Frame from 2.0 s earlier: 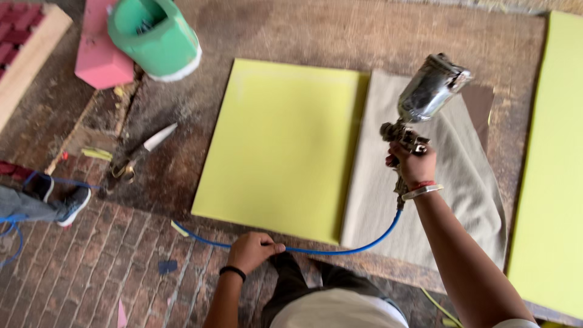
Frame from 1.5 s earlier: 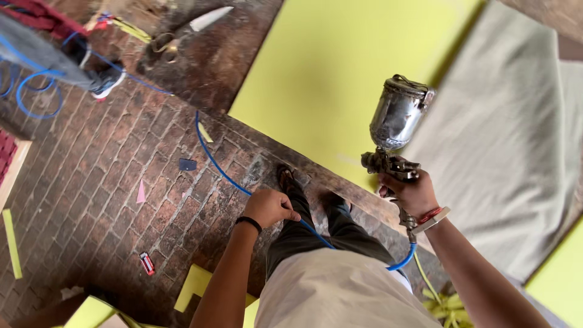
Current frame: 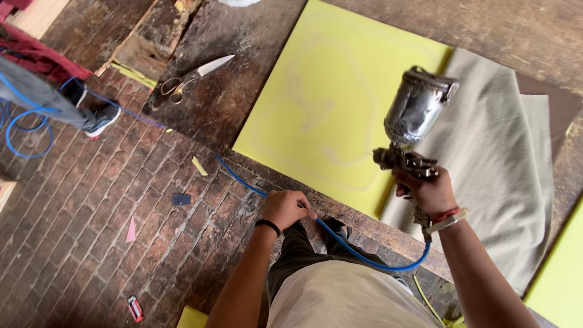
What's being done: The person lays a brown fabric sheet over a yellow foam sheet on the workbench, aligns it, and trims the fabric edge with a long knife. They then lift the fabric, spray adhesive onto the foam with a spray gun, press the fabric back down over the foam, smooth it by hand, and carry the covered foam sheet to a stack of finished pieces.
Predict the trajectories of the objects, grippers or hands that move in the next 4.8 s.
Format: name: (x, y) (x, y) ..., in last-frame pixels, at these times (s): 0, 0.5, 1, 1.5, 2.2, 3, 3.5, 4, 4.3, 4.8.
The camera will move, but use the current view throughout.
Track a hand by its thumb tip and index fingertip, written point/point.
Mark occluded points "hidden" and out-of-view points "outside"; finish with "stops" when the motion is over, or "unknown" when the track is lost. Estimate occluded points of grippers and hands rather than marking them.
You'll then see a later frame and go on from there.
metal spray gun: (410, 141) (460, 115) (486, 108) (286, 42) (203, 18) (206, 26) stops
blue air hose: (328, 230) (337, 222) (340, 221) (239, 195) (143, 148) (177, 154) stops
brown fabric sheet with beige backing: (487, 164) (487, 164) (487, 164) (487, 164) (487, 164) (487, 164) (487, 164) (459, 170) (437, 160) (417, 159)
left hand: (316, 217)/(305, 213) (324, 210)/(313, 205) (324, 208)/(312, 202) (217, 186)/(213, 186) (217, 122)/(219, 122) (359, 178)/(361, 175) (448, 265)/(445, 253) (482, 213)/(511, 208) (393, 174)/(418, 167) (270, 148)/(277, 136)
right hand: (397, 174)/(396, 168) (427, 147)/(435, 128) (452, 136)/(456, 129) (289, 77)/(299, 83) (214, 64)/(232, 52) (493, 253)/(508, 252) (513, 263)/(509, 263) (512, 171)/(496, 164) (497, 127)/(478, 126) (488, 94)/(491, 88)

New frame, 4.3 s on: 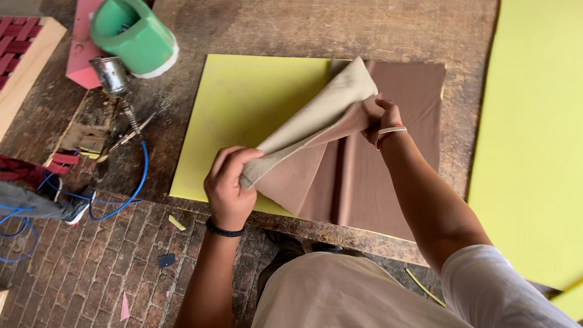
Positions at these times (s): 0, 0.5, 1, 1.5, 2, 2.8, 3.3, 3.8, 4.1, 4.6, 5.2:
brown fabric sheet with beige backing: (346, 146) (330, 149) (323, 153) (322, 150) (338, 149) (316, 151) (286, 133) (290, 135) (276, 138) (283, 141) (295, 135)
left hand: (249, 163)/(256, 150) (164, 175)/(162, 163) (154, 176)/(152, 174) (176, 187)/(179, 189) (187, 199)/(189, 196) (172, 194)/(172, 194) (182, 190)/(180, 190) (191, 193)/(187, 195) (194, 196)/(189, 198) (258, 178)/(255, 157) (261, 142)/(257, 120)
right hand: (374, 102)/(362, 106) (346, 79)/(347, 73) (329, 36)/(316, 20) (310, 44)/(303, 40) (313, 153)/(319, 141) (280, 53)/(288, 39) (218, 55)/(227, 48) unknown

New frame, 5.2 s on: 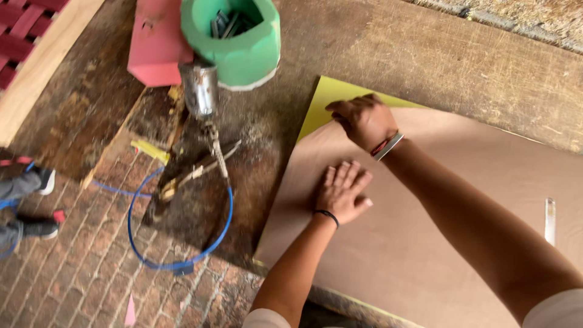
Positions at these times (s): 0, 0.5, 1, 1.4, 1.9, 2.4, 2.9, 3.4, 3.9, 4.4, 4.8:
brown fabric sheet with beige backing: (437, 223) (416, 192) (445, 232) stops
long flat steel blade: (550, 221) (550, 221) (550, 221) (550, 221) (550, 221) (550, 221) (550, 221) (550, 221) (550, 221) (550, 221) (573, 290)
left hand: (367, 202)/(365, 173) (355, 124)/(359, 108) (343, 124)/(347, 100) (347, 126)/(347, 100) (396, 281)/(411, 258) (311, 233)/(297, 207) (375, 253)/(381, 225) (442, 171)/(452, 148) (356, 131)/(351, 104) (371, 225)/(372, 197) outside/(479, 311)
right hand: (336, 117)/(332, 110) (328, 105)/(325, 94) (383, 153)/(403, 129) (449, 155)/(479, 139) (402, 277)/(419, 257) (396, 298)/(412, 276) (389, 254)/(409, 232) (449, 173)/(471, 156) (457, 160)/(483, 143) (443, 285)/(462, 272) (496, 304)/(500, 303)

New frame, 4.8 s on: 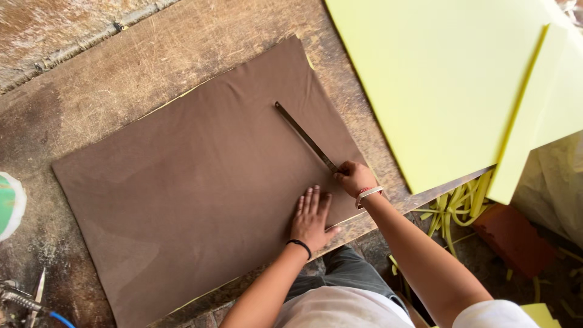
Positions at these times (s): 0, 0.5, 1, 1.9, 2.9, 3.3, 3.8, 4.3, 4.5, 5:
metal spray gun: (13, 296) (13, 296) (13, 296) outside (167, 189) (254, 95) (314, 53) (404, 133) (434, 210) (326, 274)
blue air hose: (62, 319) (62, 319) (62, 319) (62, 319) outside (237, 274) (259, 243) (281, 261) (283, 286) (249, 326)
brown fabric sheet with beige backing: (210, 182) (215, 177) (154, 205) (166, 209) stops
long flat steel blade: (307, 138) (341, 96) (166, 183) (111, 205) (113, 231) stops
left hand: (337, 227)/(325, 193) (280, 177)/(279, 178) (168, 271)/(170, 268) (73, 268)/(62, 275) (198, 264)/(193, 245) (234, 283)/(232, 291) (255, 252)/(253, 261) (267, 261)/(262, 266) (273, 279)/(267, 281) (244, 310)/(242, 307)
right hand: (338, 175)/(342, 171) (352, 153)/(354, 154) (219, 208)/(224, 207) (114, 257)/(118, 255) (189, 191)/(194, 184) (263, 120)/(267, 119) (308, 80)/(312, 77) (378, 149)/(382, 146) (404, 210)/(408, 205) (324, 277)/(329, 265)

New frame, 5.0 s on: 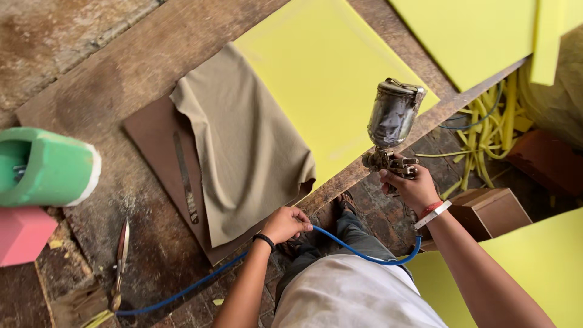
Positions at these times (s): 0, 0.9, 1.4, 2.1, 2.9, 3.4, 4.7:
metal spray gun: (392, 144) (409, 56) (462, 68) (316, 82) (72, 211) (90, 220) (75, 236)
blue air hose: (321, 231) (325, 196) (352, 203) (309, 245) outside outside (155, 274)
brown fabric sheet with beige backing: (228, 150) (228, 150) (228, 150) (228, 150) (228, 150) (230, 142) (267, 139)
left hand: (310, 227)/(306, 227) (316, 197)/(310, 197) (342, 201)/(336, 199) (302, 231)/(300, 235) (125, 223)/(122, 223) (136, 226)/(127, 233) (312, 181)/(303, 158)
right hand: (383, 170)/(384, 163) (389, 101)/(390, 91) (436, 108)/(440, 99) (321, 116)/(319, 112) (183, 214)/(181, 208) (232, 217)/(241, 180) (448, 82)/(443, 78)

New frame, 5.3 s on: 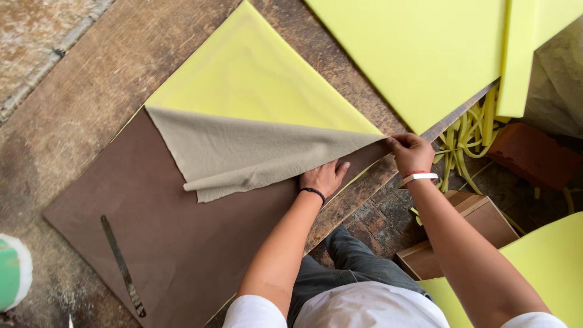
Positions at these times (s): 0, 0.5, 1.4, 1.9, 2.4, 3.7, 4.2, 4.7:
brown fabric sheet with beige backing: (210, 196) (214, 200) (226, 192) (222, 173) (231, 152) stops
left hand: (348, 164)/(338, 146) (319, 194)/(312, 170) (237, 105)/(242, 106) (248, 64)/(253, 65) (242, 100)/(229, 89) (190, 96)/(171, 78) (189, 99)/(169, 82) (311, 182)/(294, 158)
right hand: (391, 139)/(393, 137) (361, 148)/(359, 141) (300, 162)/(316, 129) (267, 115)/(272, 82) (241, 96)/(234, 76) (234, 40)/outside (323, 126)/(353, 95) (337, 134)/(368, 105)

